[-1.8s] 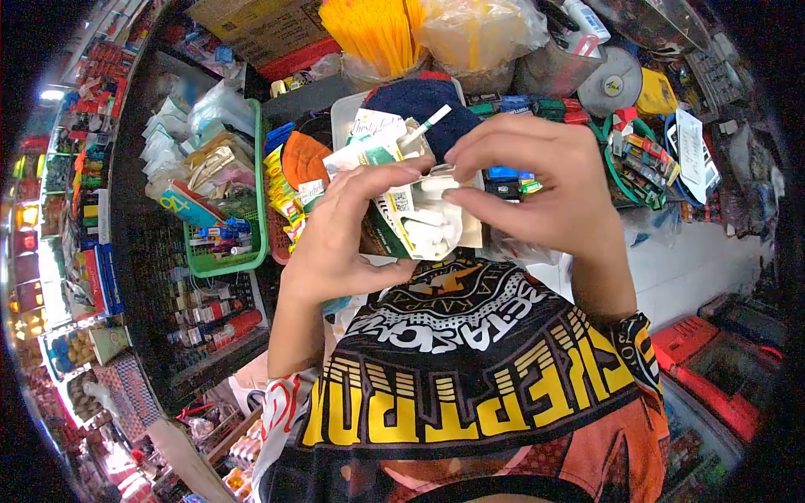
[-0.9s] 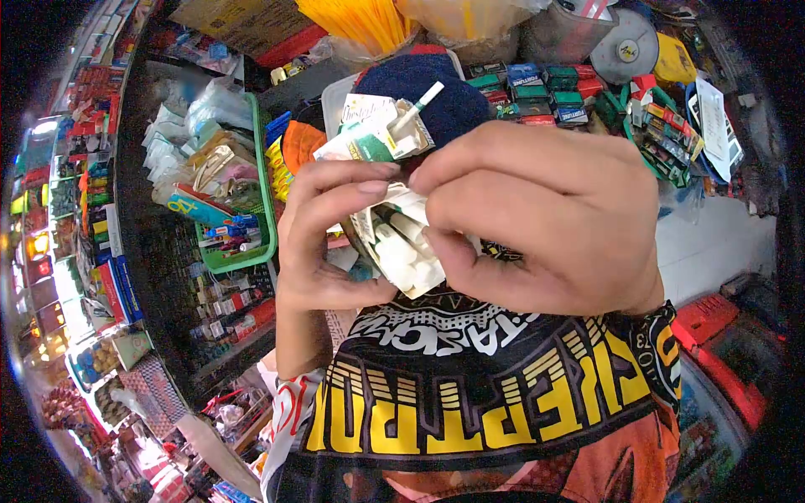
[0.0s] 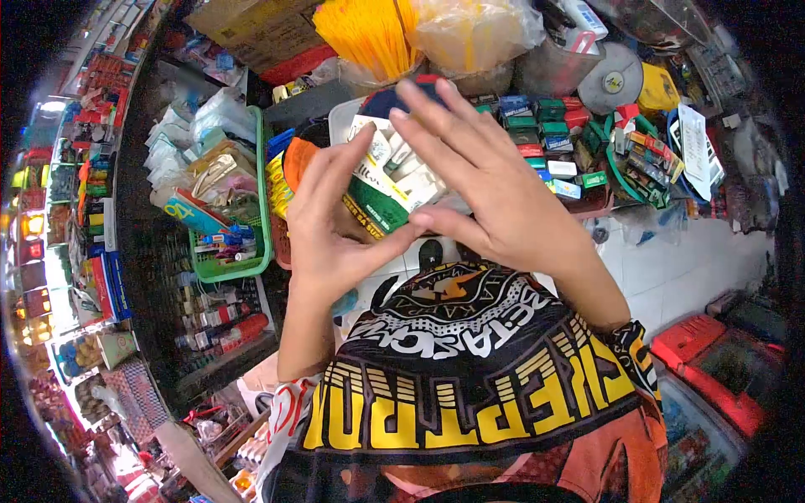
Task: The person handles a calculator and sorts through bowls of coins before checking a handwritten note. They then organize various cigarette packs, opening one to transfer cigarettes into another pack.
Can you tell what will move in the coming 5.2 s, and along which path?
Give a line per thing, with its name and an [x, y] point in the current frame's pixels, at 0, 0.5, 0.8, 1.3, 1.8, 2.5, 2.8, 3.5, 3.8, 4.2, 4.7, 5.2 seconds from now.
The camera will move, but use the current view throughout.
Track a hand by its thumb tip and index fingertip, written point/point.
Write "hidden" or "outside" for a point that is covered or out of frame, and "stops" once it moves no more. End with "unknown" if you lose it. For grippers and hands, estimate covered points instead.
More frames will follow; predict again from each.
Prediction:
green and white Chesterfield pack with tan warning picture: [381, 191] [395, 162] [392, 154] [428, 244] [433, 289] [510, 166] [458, 198] [482, 228] [433, 237] [464, 163] [453, 181] [441, 167]
green and white Chesterfield pack with orange warning picture: [368, 163] [368, 163] [368, 163] [368, 163] [368, 163] [383, 162] [392, 166] [396, 173] [383, 176] [291, 170] [424, 166] [475, 163]
green and white Chesterfield pack: [370, 130] [370, 130] [370, 130] [370, 130] [370, 130] [370, 130] [370, 130] [370, 130] [370, 130] [370, 130] [370, 130] [365, 154]
white cigarette: [421, 131] [421, 131] [421, 131] [421, 131] [421, 131] [421, 131] [428, 133] [420, 153] hidden hidden hidden hidden
left hand: [412, 221]/[369, 129] [399, 198]/[356, 108] [416, 194]/[328, 103] [409, 224]/[403, 182] [412, 287]/[407, 239] [393, 194]/[367, 132] [399, 201]/[367, 140] [404, 208]/[362, 149] [406, 199]/[336, 126] [243, 167]/[249, 135] [426, 168]/[376, 118] [372, 164]/[325, 140]
right hand: [420, 218]/[398, 119] [399, 200]/[407, 91] [403, 191]/[397, 94] [437, 252]/[405, 164] [440, 287]/[415, 232] [536, 129]/[528, 107] [439, 156]/[452, 97] [446, 165]/[423, 122] [407, 201]/[392, 130] [476, 98]/[496, 70] [450, 112]/[431, 87] [460, 142]/[478, 91]

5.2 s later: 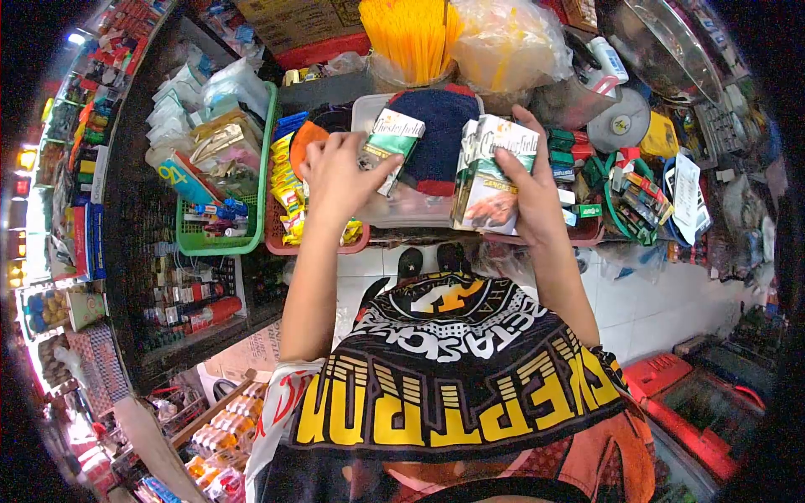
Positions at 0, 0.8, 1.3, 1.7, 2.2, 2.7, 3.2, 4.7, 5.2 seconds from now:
green and white Chesterfield pack with tan warning picture: [468, 174] [384, 150] [327, 152] [381, 165] [377, 160] [371, 177] [322, 191] [199, 316] [162, 306]
green and white Chesterfield pack with orange warning picture: [498, 176] [408, 183] [353, 192] [393, 194] [388, 181] [381, 199] [350, 197] [198, 306] [162, 295]
green and white Chesterfield pack: [387, 148] [365, 129] [310, 135] [367, 141] [365, 138] [360, 153] [298, 199] [196, 321] [157, 311]
left hand: [394, 159]/[350, 126] [401, 173]/[339, 111] [374, 203]/[282, 152] [420, 222]/[308, 127] [413, 200]/[344, 132] [424, 214]/[338, 131] [369, 191]/[346, 159] [175, 360]/[159, 353] [148, 359]/[138, 344]
right hand: [494, 153]/[513, 111] [400, 172]/[410, 91] [370, 250]/[363, 133] [386, 225]/[389, 109] [398, 249]/[389, 115] [378, 186]/[356, 137] [381, 229]/[354, 141] [198, 302]/[204, 310] [165, 301]/[168, 295]

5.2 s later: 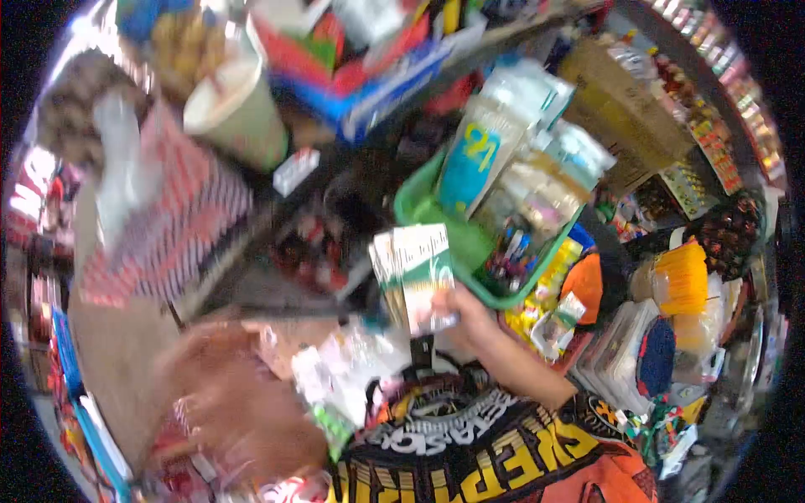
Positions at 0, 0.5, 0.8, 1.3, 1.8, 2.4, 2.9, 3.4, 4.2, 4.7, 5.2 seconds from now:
green and white Chesterfield pack with tan warning picture: [396, 279] [535, 164] [603, 104] [633, 37] outside [558, 1] outside outside outside outside outside
green and white Chesterfield pack with orange warning picture: [425, 277] [564, 154] [620, 116] [638, 33] outside outside outside outside outside stops
green and white Chesterfield pack: [382, 277] [517, 162] [589, 100] [629, 44] [572, 7] hidden hidden outside outside outside outside
left hand: [379, 370]/[307, 288] [554, 155]/[514, 117] [616, 129]/[571, 78] [491, 61]/[503, 45] [484, 62]/[490, 54] [484, 64]/[487, 58] [484, 65]/[487, 59] [483, 66]/[484, 62] stops
right hand: [434, 295]/[415, 275] [576, 202]/[596, 147] [635, 132]/[617, 107] [646, 38]/[628, 37] outside outside/[563, 6] outside outside outside outside outside

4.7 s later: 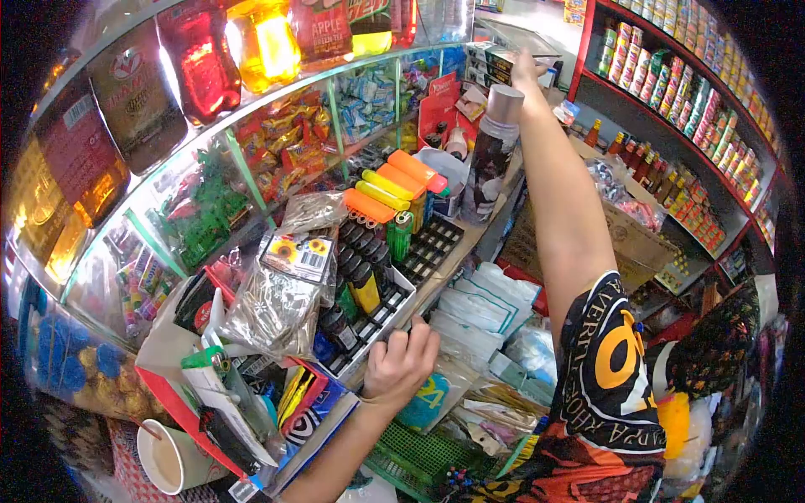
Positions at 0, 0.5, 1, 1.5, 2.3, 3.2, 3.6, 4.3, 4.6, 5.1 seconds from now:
left hand: [419, 343]/[419, 340] [418, 341]/[417, 343] [418, 341]/[417, 343] [417, 341]/[416, 343] [419, 339]/[416, 341] [423, 337]/[420, 341] [422, 337]/[423, 331] [447, 335]/[442, 314] outside unknown
right hand: [512, 43]/[549, 65] [496, 61]/[515, 59] [491, 73]/[543, 58] [496, 86]/[538, 65] [498, 69]/[527, 64] [498, 74]/[528, 73] [625, 212]/[624, 150] unknown

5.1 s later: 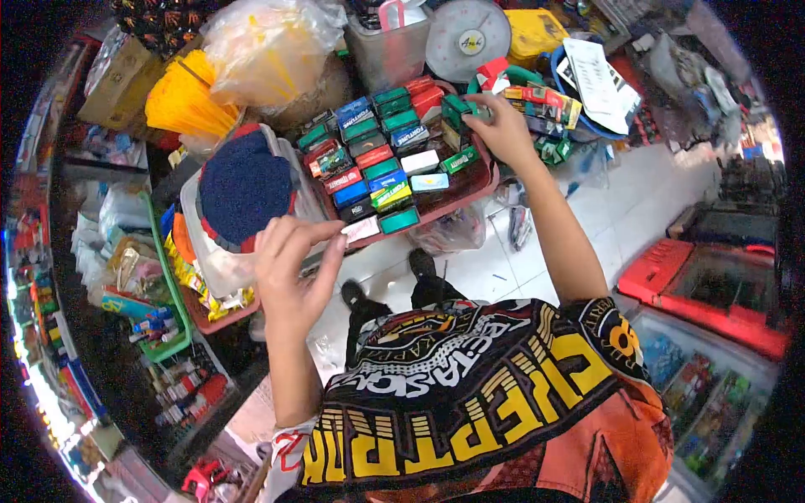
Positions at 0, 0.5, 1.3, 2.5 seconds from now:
red and white Philip Morris pack: [421, 86] [423, 91] [422, 93] [332, 243]
left hand: [337, 240]/[331, 231] [367, 252]/[367, 241] [366, 279]/[362, 263] [359, 266]/[303, 204]
right hand: [466, 120]/[468, 99] [443, 103]/[437, 84] [422, 96]/[424, 76] [372, 218]/[349, 178]

